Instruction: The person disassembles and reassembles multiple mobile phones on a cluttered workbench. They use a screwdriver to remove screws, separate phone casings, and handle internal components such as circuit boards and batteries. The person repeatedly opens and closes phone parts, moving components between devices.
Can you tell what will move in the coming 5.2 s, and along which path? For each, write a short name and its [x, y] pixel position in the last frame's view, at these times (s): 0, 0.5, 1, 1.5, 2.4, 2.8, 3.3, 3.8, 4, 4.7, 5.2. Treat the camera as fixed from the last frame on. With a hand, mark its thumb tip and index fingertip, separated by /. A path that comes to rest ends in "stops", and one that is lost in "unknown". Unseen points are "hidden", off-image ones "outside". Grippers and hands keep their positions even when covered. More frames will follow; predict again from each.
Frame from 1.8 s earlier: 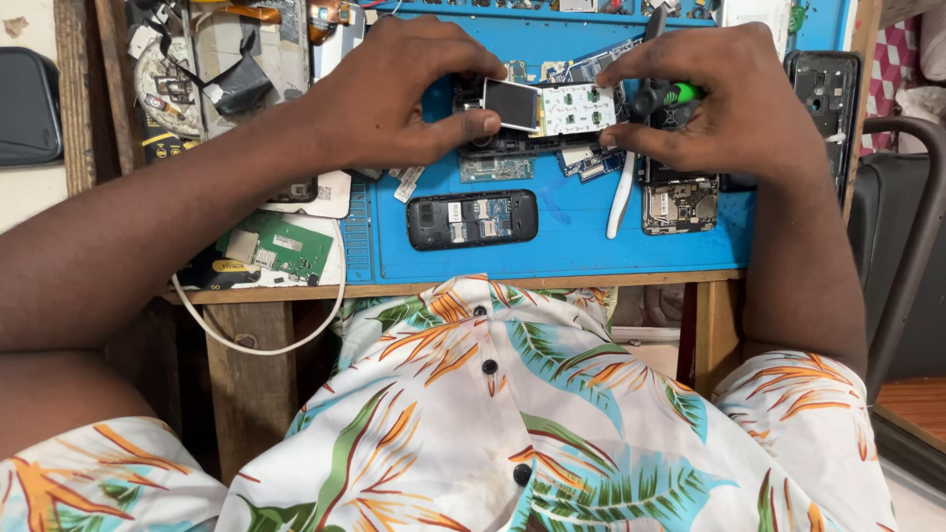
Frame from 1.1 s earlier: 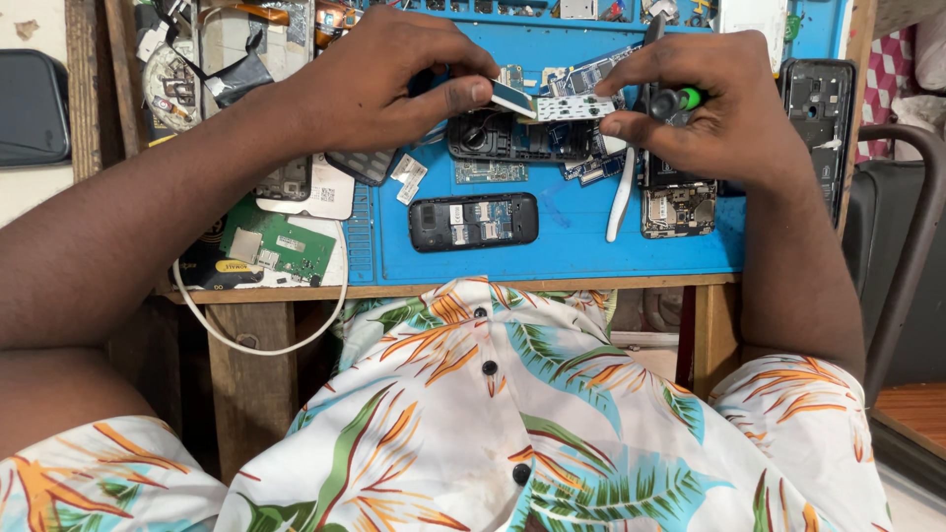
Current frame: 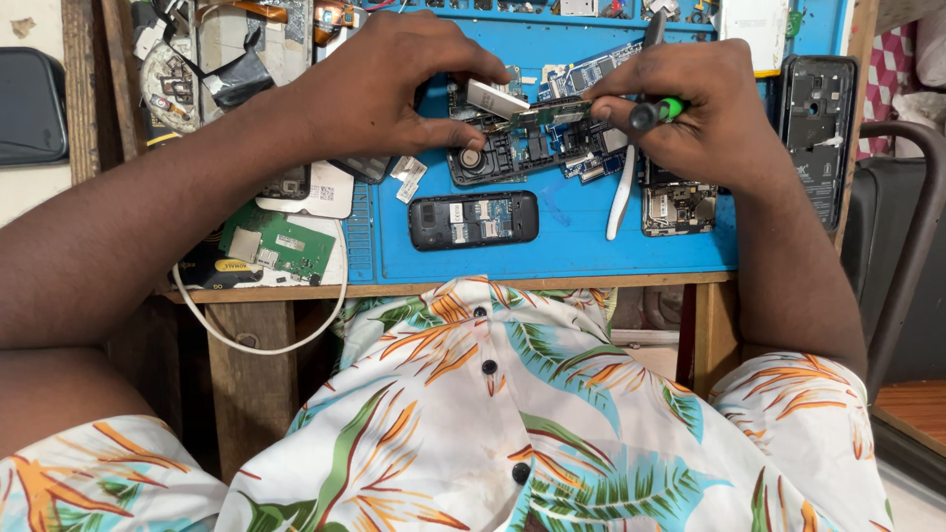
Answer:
white keypad circuit board with screen: [532, 108] [533, 145] [523, 135] [523, 125] [528, 129] [521, 133] [519, 135] [514, 134] [513, 135] [512, 144] [505, 147]
black phone housing frame: [525, 149] [522, 143] [519, 148] [523, 152] [508, 157] [505, 157] [506, 157] [504, 156] stops
green and black screwdriver: [658, 112] [638, 139] [627, 139] [631, 141] [630, 182] [620, 189] [620, 185] [614, 172] [610, 172] [600, 166] [578, 165]
left hand: [478, 154]/[503, 79] [473, 165]/[507, 113] [458, 181]/[496, 119] [451, 155]/[493, 114] [431, 182]/[486, 119] [430, 182]/[485, 122] [430, 182]/[484, 120] [432, 179]/[487, 114] [431, 180]/[488, 110] [427, 181]/[482, 127] [435, 187]/[477, 124]
right hand: [598, 110]/[603, 101] [615, 154]/[580, 127] [601, 139]/[579, 117] [582, 127]/[577, 108] [587, 129]/[582, 129] [570, 142]/[572, 137] [581, 138]/[571, 136] [580, 140]/[564, 135] [577, 148]/[565, 139] [585, 166]/[555, 150] [578, 163]/[538, 137]

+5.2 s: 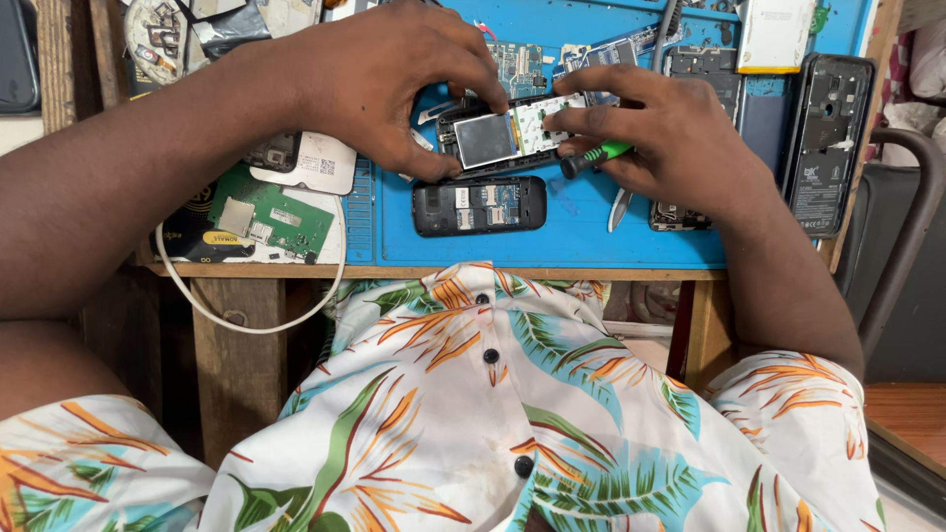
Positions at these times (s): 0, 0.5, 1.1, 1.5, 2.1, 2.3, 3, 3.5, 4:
white keypad circuit board with screen: [520, 132] [516, 130] [519, 130] [520, 132] [517, 139] [514, 143] [515, 140] [527, 140] [551, 129]
black phone housing frame: [514, 139] [510, 140] [510, 139] [511, 139] [511, 142] [508, 144] [508, 143] [520, 142] [544, 128]
green and black screwdriver: [594, 155] [602, 149] [605, 143] [587, 148] [573, 157] [567, 162] [589, 154] [630, 115] [676, 105]
left hand: [445, 169]/[493, 105] [440, 163]/[490, 106] [453, 160]/[515, 100] [459, 140]/[508, 100] [433, 167]/[496, 108] [426, 185]/[512, 106] [427, 185]/[507, 109] [442, 171]/[513, 105] [459, 156]/[519, 78]
right hand: [593, 153]/[555, 123] [575, 148]/[553, 119] [586, 147]/[558, 115] [581, 161]/[552, 129] [572, 168]/[545, 135] [571, 174]/[542, 138] [592, 168]/[546, 134] [600, 144]/[589, 105] [618, 143]/[601, 112]

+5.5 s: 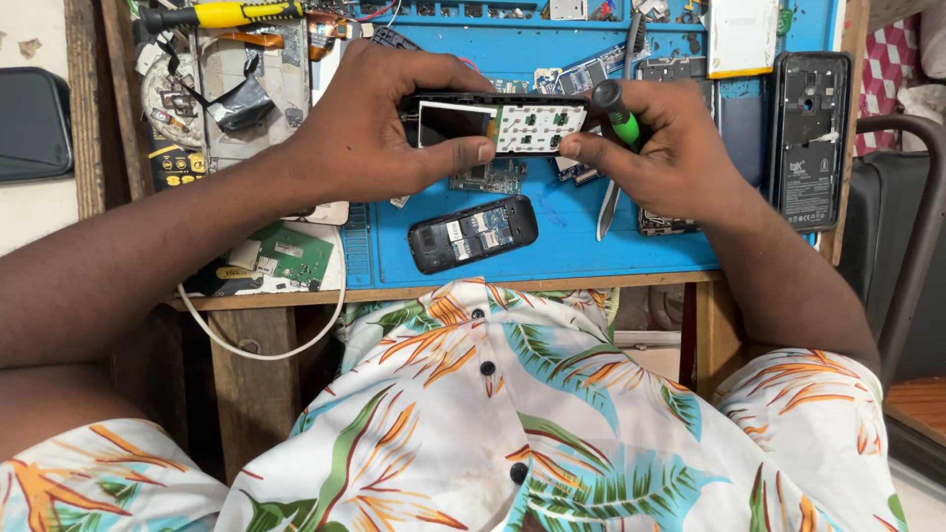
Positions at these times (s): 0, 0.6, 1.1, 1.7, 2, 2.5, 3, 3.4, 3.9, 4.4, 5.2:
white keypad circuit board with screen: [501, 127] [492, 138] [494, 147] [495, 157] [502, 185] [513, 190] [525, 194] [528, 151] [529, 148] [526, 163] [532, 171]
black phone housing frame: [495, 115] [489, 125] [490, 134] [492, 145] [502, 181] [521, 239] [514, 203] [525, 156] [524, 147] [521, 156] [527, 163]
green and black screwdriver: [618, 114] [596, 126] [595, 127] [601, 156] [597, 203] [639, 288] [642, 205] [653, 154] [616, 174] [616, 196] [636, 140]
left hand: [485, 155]/[486, 110] [499, 155]/[488, 120] [493, 170]/[495, 132] [516, 173]/[509, 150] [508, 210]/[499, 185] [486, 222]/[503, 201] [513, 227]/[502, 206] [501, 162]/[524, 142] [503, 196]/[489, 159] [503, 194]/[499, 160] [508, 203]/[502, 172]
right hand: [569, 147]/[573, 138] [553, 152]/[561, 136] [559, 149]/[555, 117] [555, 172]/[547, 140] [558, 178]/[546, 152] [557, 257]/[564, 223] [558, 181]/[570, 150] [566, 132]/[589, 110] [539, 183]/[573, 120] [537, 174]/[566, 142] [568, 166]/[576, 137]

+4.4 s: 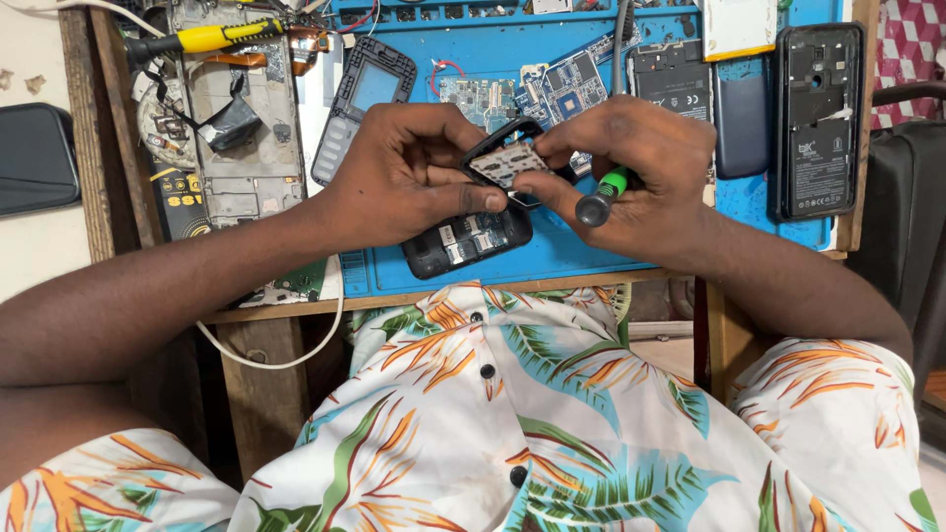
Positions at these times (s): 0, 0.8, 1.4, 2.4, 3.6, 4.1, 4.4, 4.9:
white keypad circuit board with screen: [513, 167] [519, 174] [529, 177] [510, 207] [519, 208] stops
black phone housing frame: [507, 160] [513, 167] [526, 174] [509, 202] [518, 208] stops
green and black screwdriver: [603, 197] [621, 138] [647, 105] [593, 189] [608, 121] [605, 123] [599, 153] [610, 132]
left hand: [493, 198]/[487, 165] [497, 207]/[490, 176] [508, 202]/[511, 161] [511, 176]/[508, 148] [507, 191]/[521, 150] stops
right hand: [523, 178]/[549, 145] [554, 168]/[561, 138] [568, 139]/[586, 125] [537, 176]/[539, 159] [553, 162]/[551, 145] [542, 168]/[544, 149] [539, 169]/[543, 147] [553, 169]/[551, 151]

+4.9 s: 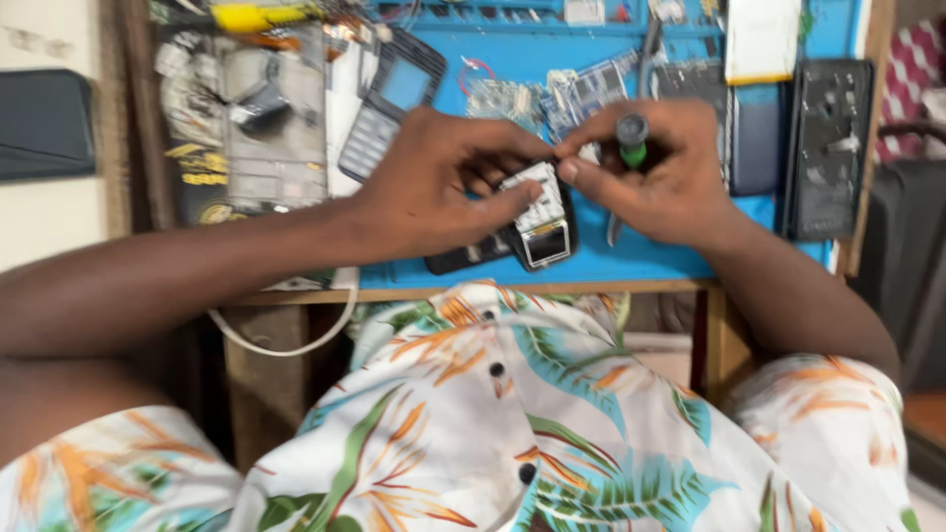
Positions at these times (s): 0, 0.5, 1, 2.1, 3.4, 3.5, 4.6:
white keypad circuit board with screen: [540, 213] [538, 224] [536, 232] [537, 237] [537, 229] [539, 228] [536, 169]
black phone housing frame: [540, 214] [538, 228] [536, 235] [537, 240] [538, 233] [540, 231] [539, 177]
green and black screwdriver: [633, 142] [620, 136] [621, 145] [602, 175] [593, 139] [596, 137] [596, 129]
left hand: [532, 192]/[544, 157] [534, 206]/[541, 175] [532, 211]/[540, 180] [533, 214]/[546, 181] [528, 193]/[533, 173] [528, 192]/[533, 170] [506, 125]/[520, 106]
right hand: [575, 174]/[575, 158] [562, 176]/[565, 158] [560, 190]/[562, 167] [559, 184]/[566, 173] [551, 173]/[553, 158] [553, 171]/[554, 151] [559, 191]/[556, 120]

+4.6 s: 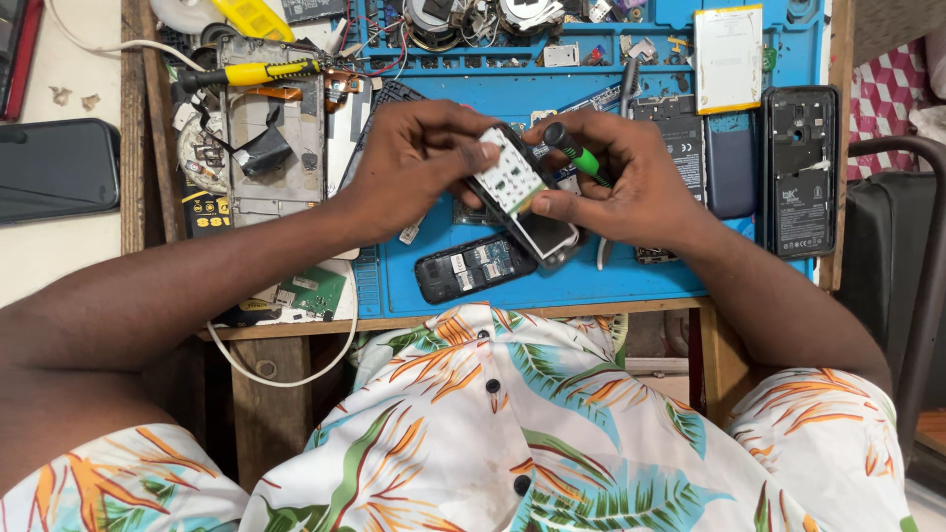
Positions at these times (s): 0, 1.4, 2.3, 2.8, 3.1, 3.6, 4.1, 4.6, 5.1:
white keypad circuit board with screen: [520, 189] [514, 149] [530, 177] [513, 197] [514, 194] [504, 210] [500, 212] [513, 198] [508, 197]
black phone housing frame: [523, 197] [521, 146] [530, 168] [513, 185] [514, 185] [504, 202] [499, 204] [513, 188] [509, 186]
green and black screwdriver: [573, 151] [611, 121] [614, 118] [582, 141] [580, 142] [565, 157] stops
left hand: [489, 150]/[503, 134] [463, 148]/[475, 91] [511, 217]/[524, 166] [518, 207]/[515, 189] [514, 207]/[514, 190] [510, 171]/[501, 174] [504, 161]/[493, 187] [507, 202]/[511, 163] [502, 192]/[513, 154]
right hand: [543, 208]/[537, 145] [563, 185]/[574, 108] [570, 160]/[571, 111] [543, 194]/[544, 140] [545, 184]/[550, 141] [533, 199]/[529, 152] [527, 199]/[522, 148] [535, 206]/[533, 128] [535, 204]/[538, 133]

